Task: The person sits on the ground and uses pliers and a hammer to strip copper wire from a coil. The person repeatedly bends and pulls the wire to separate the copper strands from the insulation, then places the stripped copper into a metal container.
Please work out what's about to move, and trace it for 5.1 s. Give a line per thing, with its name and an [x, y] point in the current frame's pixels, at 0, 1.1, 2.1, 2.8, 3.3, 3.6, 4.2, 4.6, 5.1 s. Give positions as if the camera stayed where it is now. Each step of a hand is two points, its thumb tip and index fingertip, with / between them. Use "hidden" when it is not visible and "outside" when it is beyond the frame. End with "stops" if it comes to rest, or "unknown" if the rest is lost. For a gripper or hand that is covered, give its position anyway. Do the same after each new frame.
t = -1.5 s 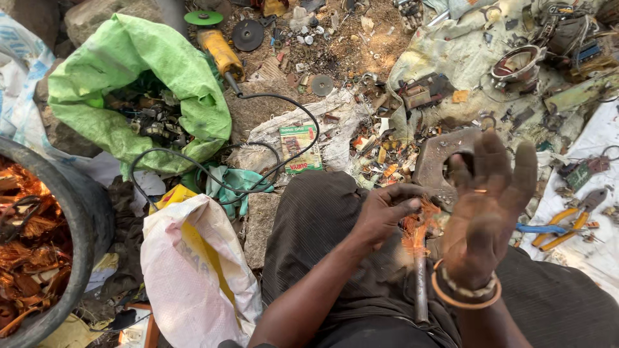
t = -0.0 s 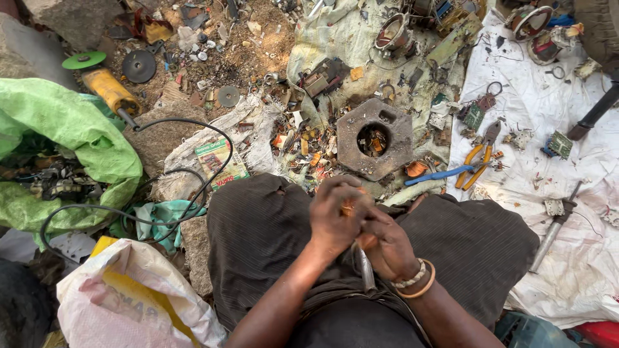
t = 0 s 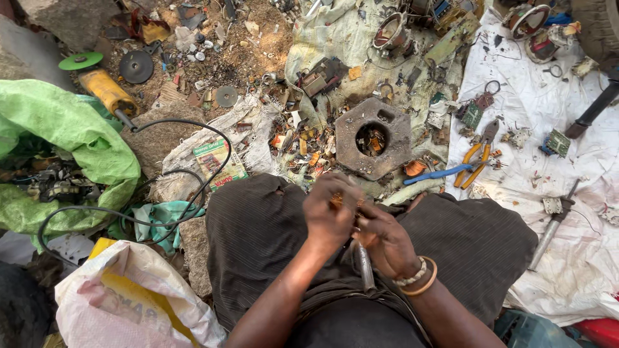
left hand: [354, 185]/[345, 187] [359, 212]/[356, 200] outside [319, 209]/[317, 201] [374, 199]/[372, 185] [365, 205]/[356, 199] [368, 229]/[360, 179] [358, 198]/[365, 185] [360, 207]/[360, 201]
right hand: [366, 224]/[350, 206] [394, 194]/[349, 219] [396, 178]/[390, 167] [425, 178]/[427, 178] [398, 202]/[392, 195] [387, 204]/[383, 197] [401, 193]/[387, 192] [388, 201]/[385, 190] [376, 204]/[395, 185]

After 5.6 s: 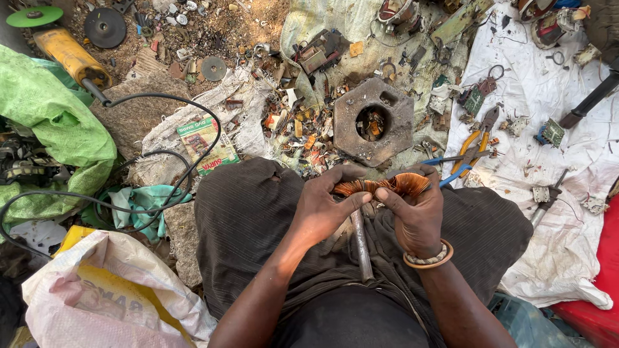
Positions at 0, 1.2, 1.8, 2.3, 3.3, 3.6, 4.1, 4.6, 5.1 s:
copper wire coil: [387, 186] [401, 188] [400, 189] [396, 188] [390, 191] [399, 190] [390, 185] [351, 196] [380, 196]
small dark core fragment: hidden hidden hidden hidden hidden [343, 222] [236, 217] hidden hidden
left hand: [370, 200]/[362, 175] [369, 198]/[362, 188] [357, 200]/[361, 189] [364, 199]/[359, 189] [355, 207]/[350, 195] [341, 225]/[337, 220] [215, 216]/[221, 211] [276, 189]/[274, 181] [370, 210]/[362, 187]
right hand: [385, 192]/[411, 169] [391, 188]/[410, 172] [391, 189]/[412, 174] [377, 196]/[402, 172] [378, 192]/[393, 174] [390, 187]/[405, 170] [385, 183]/[397, 171] [378, 187]/[367, 178] [387, 196]/[384, 178]

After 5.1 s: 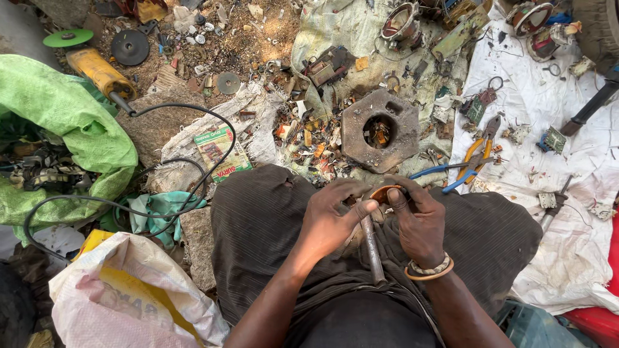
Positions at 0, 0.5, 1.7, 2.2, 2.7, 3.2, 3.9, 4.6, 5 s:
copper wire coil: [384, 193] [374, 200] [399, 229] [385, 207] [380, 209] [371, 192] [366, 191] [353, 149] [353, 151]
metal-handled hammer: [370, 239] [370, 239] [370, 239] [370, 239] [370, 239] [370, 239] [370, 239] [370, 241] [383, 231]
left hand: [374, 206]/[367, 185] [376, 219]/[372, 192] [339, 191]/[343, 187] [379, 192]/[381, 198] [365, 176]/[365, 168] [380, 199]/[374, 180] [364, 188]/[355, 186] [344, 162]/[338, 146] [348, 164]/[343, 141]
right hand: [391, 194]/[388, 178] [384, 201]/[382, 188] [406, 207]/[390, 200] [391, 202]/[391, 189] [389, 202]/[393, 190] [379, 199]/[387, 182] [407, 170]/[409, 165] [362, 240]/[373, 221] [367, 218]/[366, 211]

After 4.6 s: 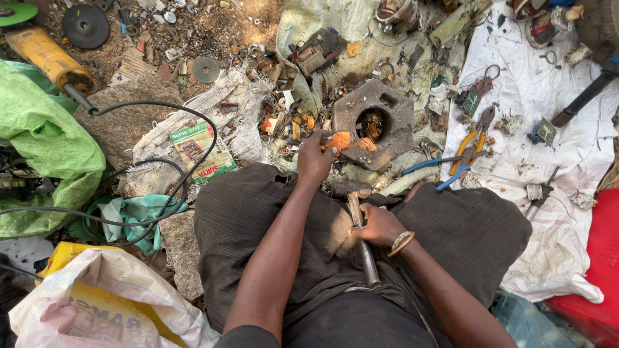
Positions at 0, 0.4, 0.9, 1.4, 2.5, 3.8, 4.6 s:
copper wire coil: [343, 141] [344, 144] [335, 144] [341, 143] [345, 147] [357, 178] [360, 185]
metal-handled hammer: [362, 235] [375, 226] [364, 185] [364, 184] [371, 224] [377, 239] [377, 239]
left hand: [335, 156]/[328, 138] [339, 158]/[333, 133] [338, 160]/[333, 137] [336, 159]/[334, 136] [341, 153]/[334, 140] [364, 179]/[360, 166] [370, 188]/[367, 168]
right hand: [354, 235]/[365, 214] [360, 215]/[358, 205] [352, 179]/[366, 155] [358, 175]/[364, 155] [365, 210]/[364, 202] [384, 194]/[390, 188] [378, 194]/[381, 180]

